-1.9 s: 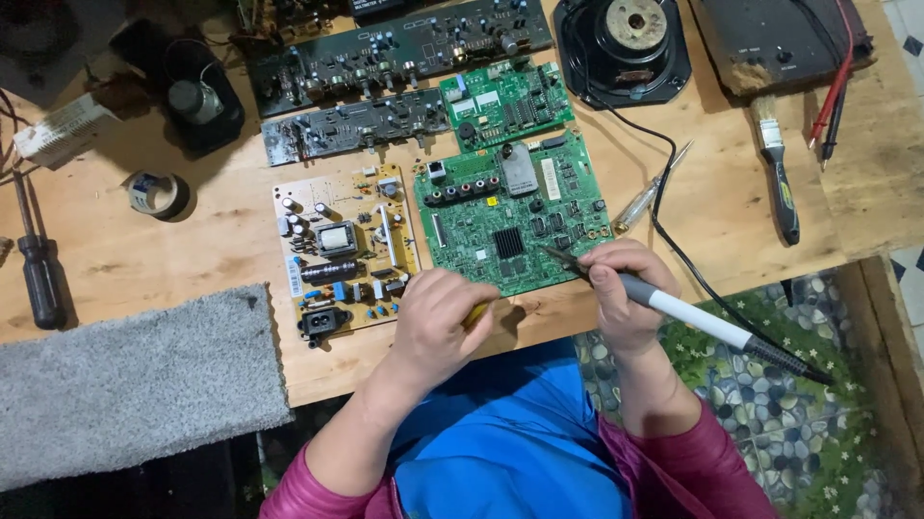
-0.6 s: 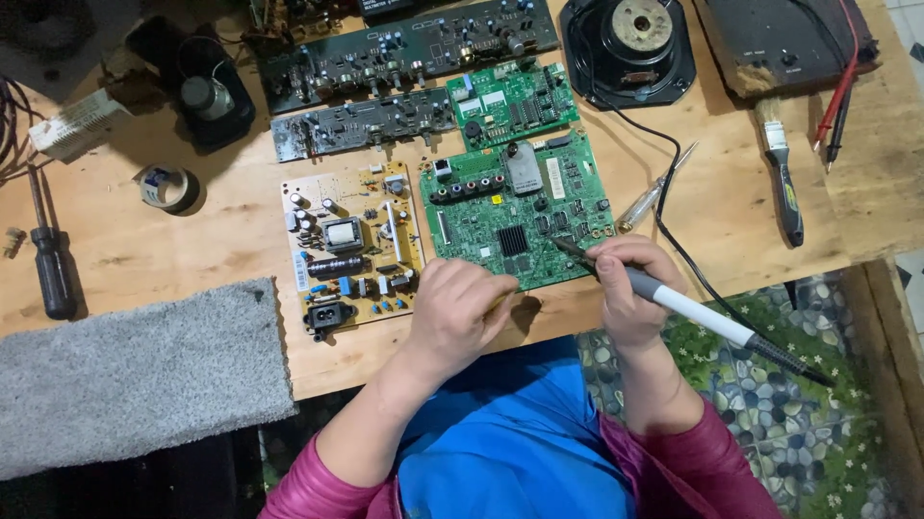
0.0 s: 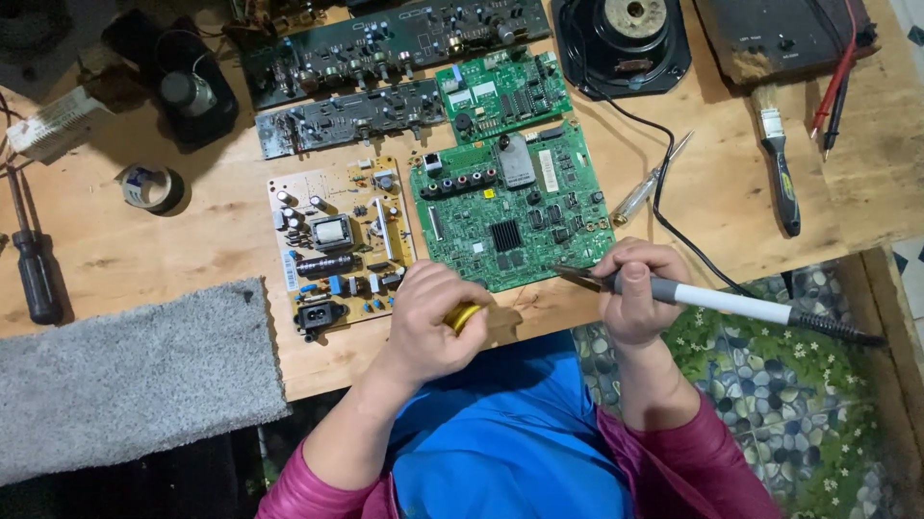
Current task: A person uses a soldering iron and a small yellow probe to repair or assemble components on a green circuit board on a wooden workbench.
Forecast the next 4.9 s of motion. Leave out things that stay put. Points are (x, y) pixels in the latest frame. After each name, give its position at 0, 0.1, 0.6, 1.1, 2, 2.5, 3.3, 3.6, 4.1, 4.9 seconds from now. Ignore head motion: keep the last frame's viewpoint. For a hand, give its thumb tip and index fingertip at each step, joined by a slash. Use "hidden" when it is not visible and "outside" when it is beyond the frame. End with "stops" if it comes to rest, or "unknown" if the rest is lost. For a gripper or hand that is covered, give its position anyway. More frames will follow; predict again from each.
right hand: (638, 258)/(622, 263) (635, 259)/(619, 264) (615, 261)/(609, 265) (614, 261)/(609, 264) (600, 265)/(597, 267) (602, 267)/(600, 268) (622, 261)/(616, 267) (614, 261)/(608, 267) (624, 260)/(618, 266) (627, 257)/(622, 265)

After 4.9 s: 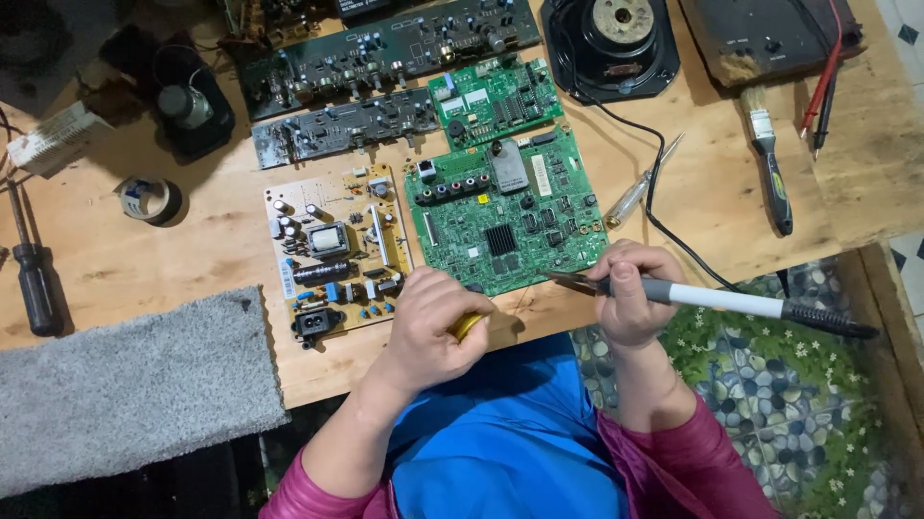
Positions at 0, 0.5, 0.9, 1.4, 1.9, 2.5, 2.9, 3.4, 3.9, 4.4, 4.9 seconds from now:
soldering iron with white and grey handle: (696, 296) (694, 297) (699, 290) (711, 290) (712, 291) (717, 288) (710, 288) (712, 287) (710, 285) (710, 286) (717, 290)
small yellow solder wire spool: (466, 324) (466, 324) (472, 320) (473, 319) (474, 317) (487, 314) stops
left hand: (488, 313)/(492, 315) (491, 313)/(494, 315) (495, 312)/(500, 312) (498, 310)/(502, 310) stops
right hand: (620, 258)/(616, 266) (616, 257)/(612, 265) (626, 254)/(621, 262) (644, 247)/(636, 257) (647, 247)/(639, 256) (654, 247)/(648, 256) (645, 244)/(638, 254) (645, 243)/(639, 251) (642, 243)/(635, 253) (641, 243)/(635, 253) (651, 247)/(643, 255)

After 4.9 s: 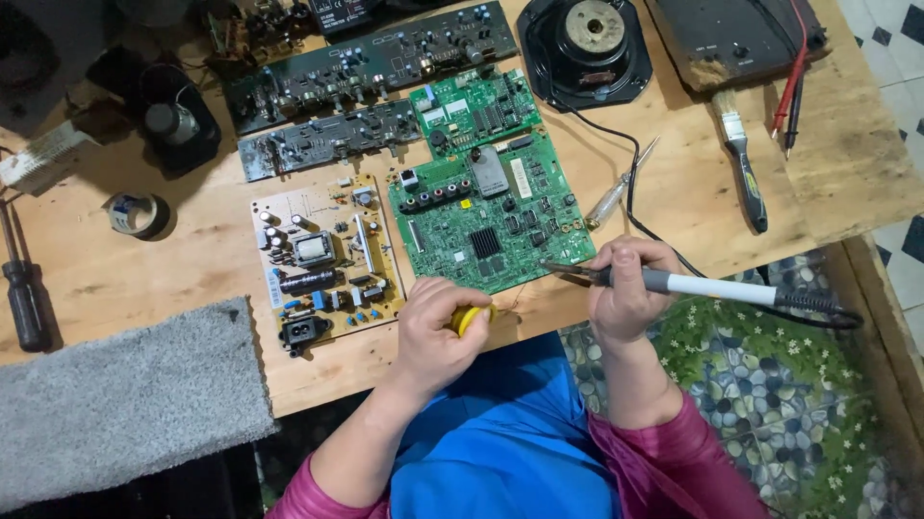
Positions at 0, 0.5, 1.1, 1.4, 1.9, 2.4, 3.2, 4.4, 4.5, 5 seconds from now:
small yellow solder wire spool: (471, 317) (474, 317) (475, 316) (476, 316) (481, 324) (483, 324) (490, 330) (495, 321) stops
left hand: (486, 308)/(488, 305) (490, 306)/(491, 304) (491, 305)/(492, 303) (491, 306)/(494, 304) (497, 311)/(497, 309) (501, 313)/(502, 311) (509, 322)/(512, 318) (511, 310)/(514, 306) stops

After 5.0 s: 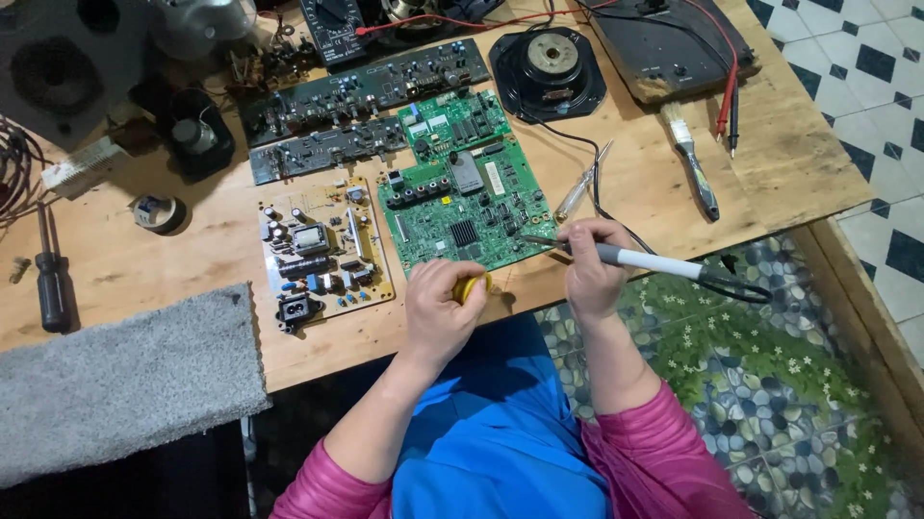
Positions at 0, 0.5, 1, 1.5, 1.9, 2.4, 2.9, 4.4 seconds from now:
left hand: (484, 279)/(484, 274) (488, 275)/(486, 269) (489, 276)/(488, 271) (489, 280)/(490, 277) (489, 281)/(490, 277) (491, 288)/(494, 286) stops
right hand: (576, 220)/(574, 231) (586, 215)/(585, 227) (582, 215)/(581, 227) (587, 216)/(584, 230) (587, 218)/(583, 231) (597, 221)/(593, 235) (595, 220)/(593, 234) (601, 225)/(598, 239)

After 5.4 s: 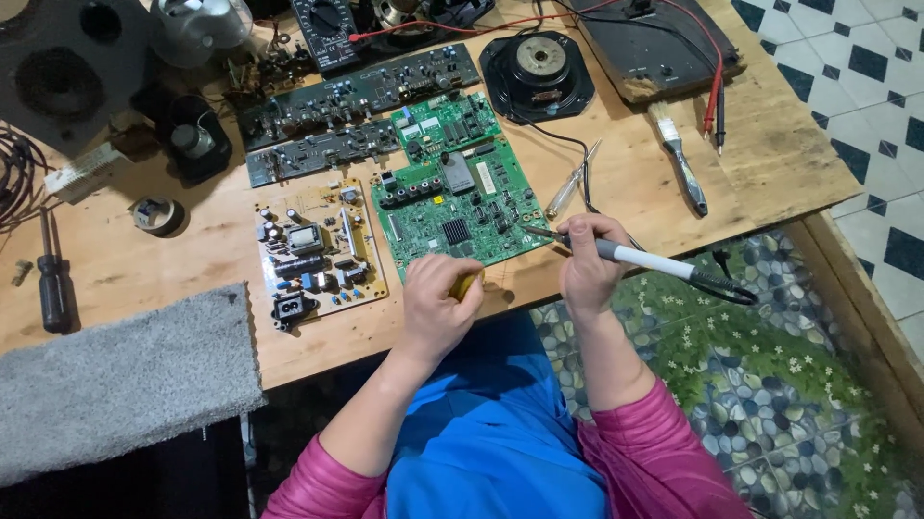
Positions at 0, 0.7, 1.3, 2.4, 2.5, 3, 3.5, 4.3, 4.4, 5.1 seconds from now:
soldering iron with white and grey handle: (628, 255) (618, 256) (619, 256) (620, 242) (620, 241) (619, 241) (612, 209) (623, 209) (646, 197) (594, 92)
small yellow solder wire spool: (465, 285) (474, 287) (462, 248) (446, 189) (446, 187) (447, 188) (447, 173) (449, 172) (453, 176) (464, 172)
left hand: (481, 275)/(483, 269) (484, 276)/(490, 269) (479, 244)/(482, 235) (454, 182)/(458, 178) (453, 179)/(459, 177) (457, 180)/(462, 177) (460, 166)/(463, 171) (451, 164)/(459, 157) (452, 165)/(463, 164) (461, 167)/(474, 159)
right hand: (578, 216)/(575, 229) (556, 220)/(556, 234) (561, 217)/(556, 234) (558, 210)/(558, 223) (558, 210)/(558, 223) (555, 213)/(555, 223) (563, 192)/(555, 202) (585, 184)/(564, 201) (619, 171)/(583, 195) (566, 90)/(546, 117)

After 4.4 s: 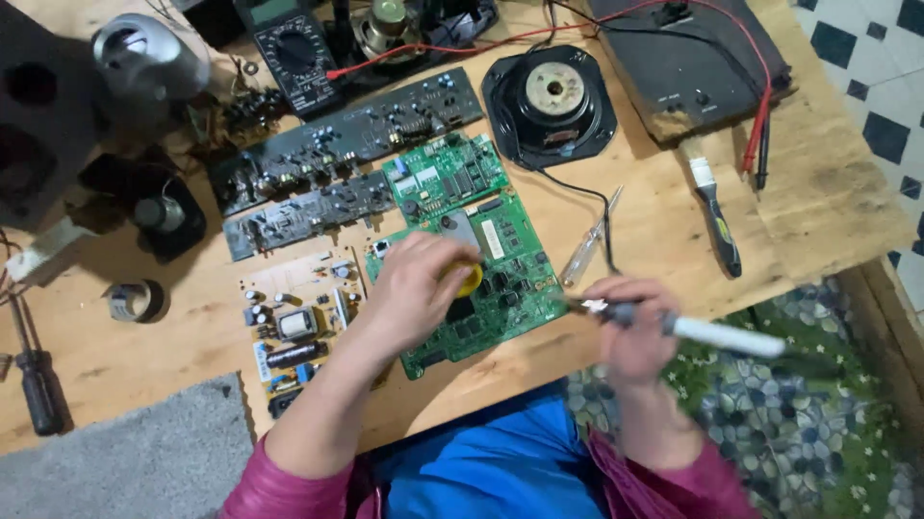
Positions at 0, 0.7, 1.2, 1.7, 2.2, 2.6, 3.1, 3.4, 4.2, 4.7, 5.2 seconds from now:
soldering iron with white and grey handle: (690, 330) (643, 185) (659, 210) (646, 219) (631, 229) (643, 225) (641, 230) (636, 231) stops
small yellow solder wire spool: (466, 278) (479, 271) (513, 339) (511, 344) (509, 337) (512, 337) (510, 331) stops
left hand: (466, 267)/(479, 262) (476, 264)/(491, 255) (512, 352)/(526, 350) (525, 358)/(524, 353) (526, 358)/(523, 347) (530, 357)/(528, 350) (527, 345)/(523, 343) (525, 343)/(523, 341) (514, 346)/(517, 345) (518, 341)/(520, 339) (517, 344)/(522, 339)
right hand: (663, 296)/(615, 301) (609, 178)/(580, 202) (603, 204)/(577, 222) (578, 217)/(565, 238) (561, 229)/(552, 242) (572, 226)/(559, 238) (565, 231)/(558, 244) (563, 232)/(556, 244) stops

